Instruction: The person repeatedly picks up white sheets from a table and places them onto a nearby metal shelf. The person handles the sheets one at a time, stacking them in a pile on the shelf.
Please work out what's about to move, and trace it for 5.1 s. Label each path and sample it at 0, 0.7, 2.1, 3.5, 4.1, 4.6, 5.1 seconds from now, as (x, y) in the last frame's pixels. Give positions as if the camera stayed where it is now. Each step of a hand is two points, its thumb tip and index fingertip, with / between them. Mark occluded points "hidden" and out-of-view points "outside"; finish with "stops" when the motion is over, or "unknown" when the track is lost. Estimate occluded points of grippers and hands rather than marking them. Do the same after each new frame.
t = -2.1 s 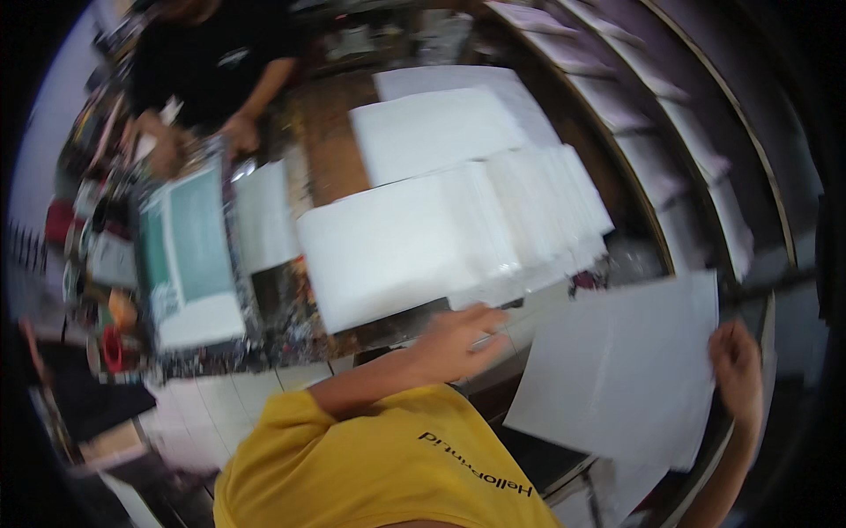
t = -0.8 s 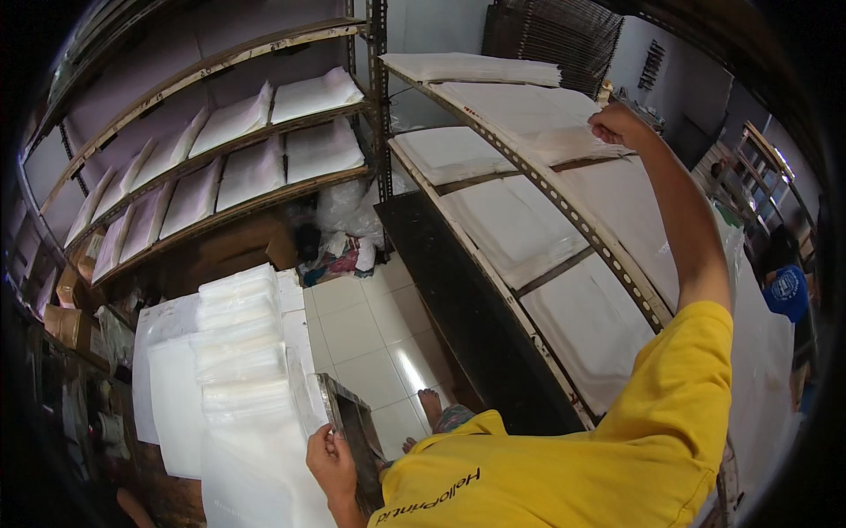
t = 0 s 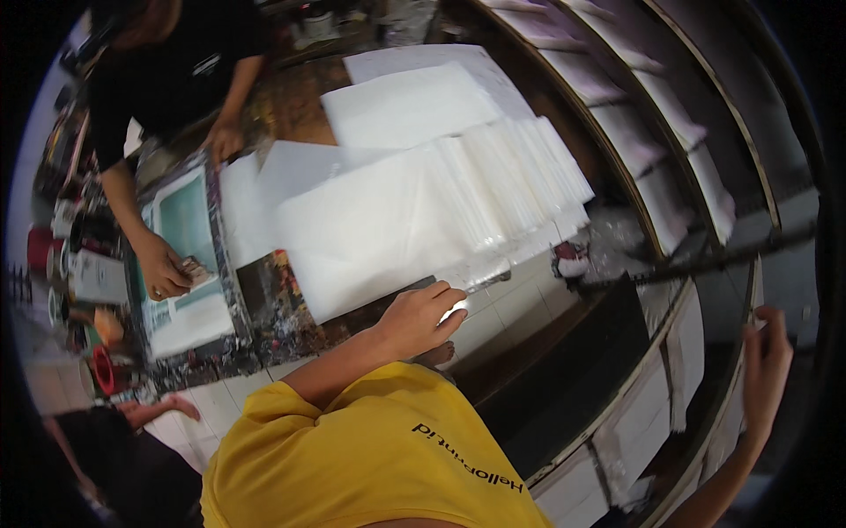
white plastic sheet: (337, 201) (330, 196) (605, 316) outside outside stops
white plastic sheet: hidden hidden (320, 213) (429, 273) (484, 376) (554, 480) (674, 498)
left hand: (459, 314)/(458, 302) (389, 229)/(383, 221) (405, 244)/(392, 234) (477, 308)/(486, 285) (495, 391)/(510, 379) (553, 485)/(578, 467) (512, 459)/(537, 439)
right hand: (755, 328)/(760, 319) (566, 297)/(574, 272) (672, 330)/(667, 323) unknown

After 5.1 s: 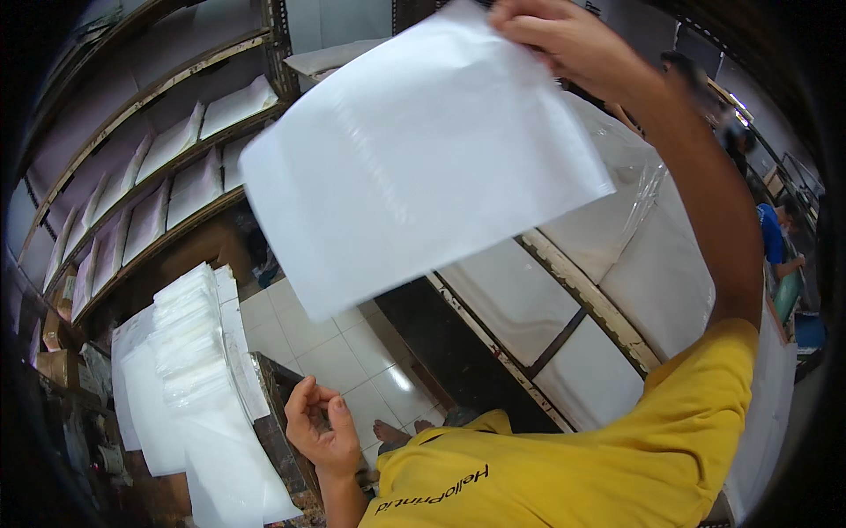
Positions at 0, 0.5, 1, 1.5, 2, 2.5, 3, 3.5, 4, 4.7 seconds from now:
white plastic sheet: (423, 165) (535, 184) (541, 175) (532, 162) stops
white plastic sheet: hidden hidden hidden (212, 497) (224, 497) (231, 457) (335, 404) (691, 195) (718, 248) hidden
left hand: (337, 397)/(310, 376) (341, 390)/(330, 377) (336, 390)/(325, 379) (314, 415)/(301, 408) (242, 427)/(231, 435) (238, 421)/(236, 420) (295, 428)/(285, 404) (385, 428)/(384, 418) (426, 427)/(425, 421) (364, 452)/(351, 444)
right hand: (513, 36)/(503, 37) (651, 168)/(653, 169) (651, 180)/(657, 186) (538, 175)/(517, 149) (257, 422)/(231, 407) (253, 446)/(249, 414) (302, 366)/(313, 358) (774, 173)/(768, 168) (765, 264)/(767, 266) (737, 205)/(723, 152)

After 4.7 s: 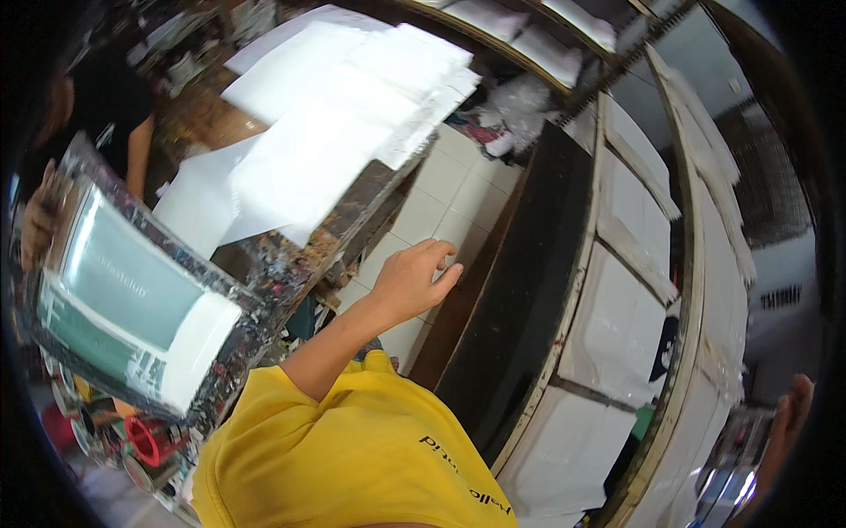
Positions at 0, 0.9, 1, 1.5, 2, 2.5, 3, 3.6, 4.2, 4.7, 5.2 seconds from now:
white plastic sheet: (271, 185) (319, 161) (446, 141) (707, 339) (666, 455) (670, 436) stops
white plastic sheet: hidden hidden hidden hidden hidden hidden (165, 212) (165, 212) (291, 142) (491, 161) hidden
left hand: (449, 268)/(444, 252) (378, 178)/(372, 168) (446, 211)/(450, 191) (506, 225)/(513, 201) (519, 263)/(525, 250) (488, 252)/(496, 239) (427, 228)/(422, 210) (320, 143)/(306, 142) (291, 125)/(281, 126) (453, 199)/(440, 202) (493, 441)/(498, 418)
right hand: (784, 376)/(797, 349) (473, 212)/(473, 169) (469, 180)/(474, 173) (796, 355)/(793, 346) outside outside (748, 233)/(751, 173) (478, 181)/(476, 165) (456, 299)/(454, 293) (474, 174)/(487, 164) (735, 252)/(727, 244)

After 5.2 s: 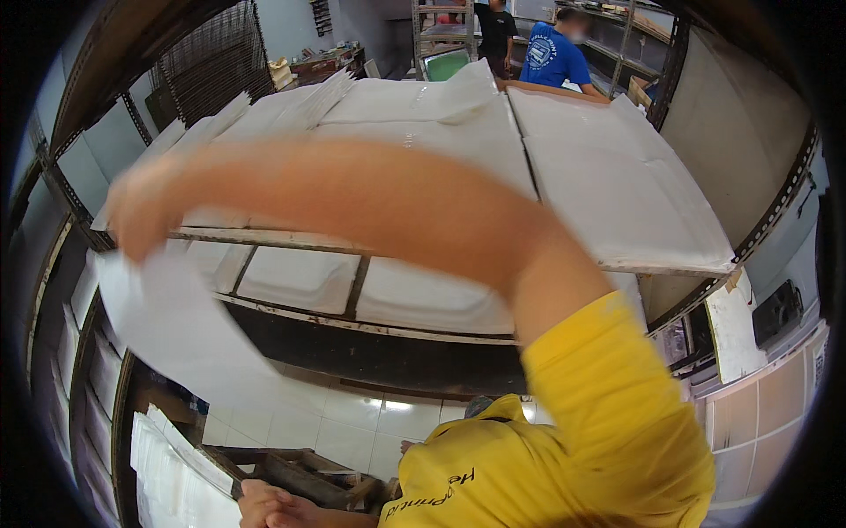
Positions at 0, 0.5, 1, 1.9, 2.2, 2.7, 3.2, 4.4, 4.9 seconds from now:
white plastic sheet: (185, 330) (513, 70) (563, 126) hidden hidden hidden hidden (579, 120) (579, 120)
white plastic sheet: hidden hidden hidden hidden hidden outside (200, 512) (612, 207) (607, 214)
left hand: (265, 512)/(263, 499) (376, 420)/(380, 429) (397, 398)/(398, 408) (295, 480)/(288, 482) (260, 527)/outside outside (251, 484)/(251, 489) (384, 397)/(384, 401) (380, 398)/(380, 401)
right hand: (138, 259)/(145, 252) (610, 44)/(605, 44) (640, 119)/(643, 119) unknown

